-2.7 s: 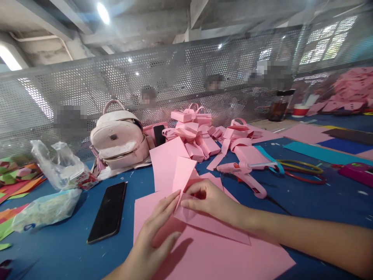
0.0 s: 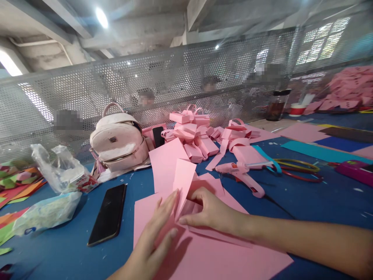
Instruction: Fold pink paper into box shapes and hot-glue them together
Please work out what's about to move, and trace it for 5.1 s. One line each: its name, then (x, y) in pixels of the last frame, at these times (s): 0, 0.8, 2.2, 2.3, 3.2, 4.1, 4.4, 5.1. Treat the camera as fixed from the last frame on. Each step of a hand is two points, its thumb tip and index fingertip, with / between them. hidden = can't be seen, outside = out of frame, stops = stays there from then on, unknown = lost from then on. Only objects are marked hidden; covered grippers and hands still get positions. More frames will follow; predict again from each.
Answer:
folded pink paper box: (191, 206) (191, 206) (191, 204) (191, 204) (190, 207) (190, 210) (189, 221) (190, 224)
left hand: (173, 229)/(175, 197) (165, 214)/(175, 197) (176, 219)/(180, 214) (176, 219)/(180, 214) (174, 218)/(173, 218) (179, 215)/(182, 207) (175, 214)/(180, 208) (177, 216)/(183, 214)
right hand: (176, 225)/(170, 210) (176, 222)/(173, 212) (179, 210)/(177, 202) (180, 211)/(178, 203) (177, 215)/(176, 208) (172, 218)/(179, 224) (174, 211)/(171, 219) (176, 212)/(181, 227)

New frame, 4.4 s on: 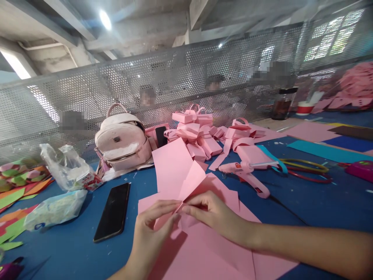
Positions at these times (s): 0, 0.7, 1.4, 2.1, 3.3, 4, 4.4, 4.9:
folded pink paper box: (192, 219) (194, 223) (192, 224) (190, 226) (188, 228) (187, 232) (186, 226) (187, 216)
left hand: (178, 212)/(183, 207) (180, 214)/(186, 213) (178, 213)/(178, 217) (174, 215)/(174, 220) (175, 214)/(176, 219) (176, 215)/(179, 220) (171, 207)/(172, 214) (172, 212)/(173, 209)
right hand: (178, 209)/(174, 218) (179, 211)/(185, 226) (179, 210)/(184, 224) (182, 210)/(199, 222) (187, 216)/(193, 233) (187, 218)/(189, 235) (186, 215)/(193, 231) (187, 202)/(194, 217)

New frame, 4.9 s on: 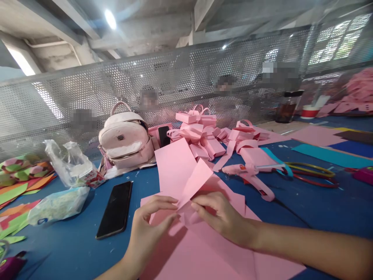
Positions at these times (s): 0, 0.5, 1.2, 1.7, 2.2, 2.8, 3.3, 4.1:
left hand: (176, 211)/(178, 209) (174, 212)/(175, 218) (172, 212)/(174, 208) (172, 205)/(173, 212) (175, 208)/(177, 210) (166, 200)/(168, 207) (180, 212)/(178, 210) (174, 208)/(176, 209)
right hand: (192, 203)/(199, 218) (190, 206)/(191, 222) (192, 200)/(204, 216) (192, 201)/(202, 216) (192, 202)/(202, 217) (194, 201)/(209, 215) (193, 205)/(205, 219) (194, 203)/(208, 216)

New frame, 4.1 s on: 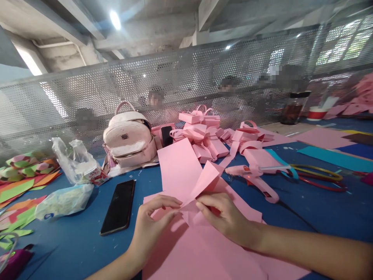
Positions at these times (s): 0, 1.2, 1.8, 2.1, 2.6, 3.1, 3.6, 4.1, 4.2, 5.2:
folded pink paper box: (199, 218) (204, 212) (206, 207) (207, 208) (204, 203) (201, 198) (206, 200) (205, 203) (206, 205) (221, 247)
left hand: (178, 207)/(180, 208) (184, 219)/(185, 220) (180, 213)/(183, 222) (185, 221)/(188, 225) (177, 205)/(177, 210) (182, 219)/(184, 219) (167, 252)/(170, 263) (157, 225)/(164, 223) (185, 218)/(175, 216) (195, 213)/(197, 225)
right hand: (198, 203)/(212, 216) (199, 217)/(199, 234) (200, 187)/(211, 204) (201, 190)/(213, 206) (200, 190)/(214, 204) (199, 188)/(213, 200) (200, 190)/(215, 201) (200, 192)/(217, 202) (199, 194)/(217, 206) (204, 232)/(186, 222)

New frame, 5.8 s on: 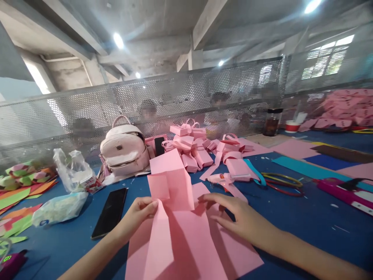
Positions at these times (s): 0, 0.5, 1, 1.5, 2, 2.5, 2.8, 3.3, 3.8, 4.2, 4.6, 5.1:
folded pink paper box: (180, 222) (175, 213) (174, 218) (172, 222) (148, 232) (156, 190) (170, 186) (166, 180) (166, 182) (166, 182) (166, 185) (163, 194)
left hand: (159, 201)/(159, 215) (161, 196)/(159, 214) (178, 213)/(172, 219) (176, 207)/(173, 201) (176, 212)/(180, 200) unknown
right hand: (212, 213)/(199, 200) (191, 206)/(192, 204) (186, 208)/(187, 206) (182, 218)/(184, 213) (174, 215)/(174, 219) (171, 206)/(177, 212) (172, 193)/(177, 200) (169, 195)/(172, 201) (171, 191)/(171, 194) (173, 190)/(175, 197) (173, 184)/(177, 189) (169, 182)/(166, 192)

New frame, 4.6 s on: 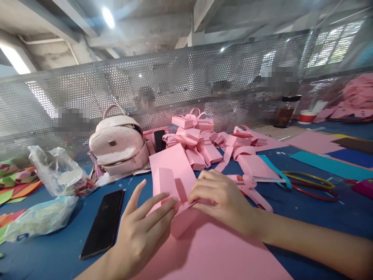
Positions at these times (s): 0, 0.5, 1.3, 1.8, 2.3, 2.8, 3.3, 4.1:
folded pink paper box: (175, 201) (173, 215) (154, 244) (166, 242) (177, 248) (178, 242) (170, 207) (181, 201)
left hand: (168, 212)/(179, 212) (160, 203)/(173, 207) (172, 218)/(152, 170) (171, 223)/(171, 186) outside/(173, 263) (165, 252)/(171, 261) unknown
right hand: (187, 200)/(190, 205) (180, 198)/(177, 212) (168, 207)/(164, 211) (203, 226)/(197, 206) (254, 258)/(253, 260) (194, 236)/(178, 224) (203, 200)/(199, 206) (202, 246)/(187, 207)

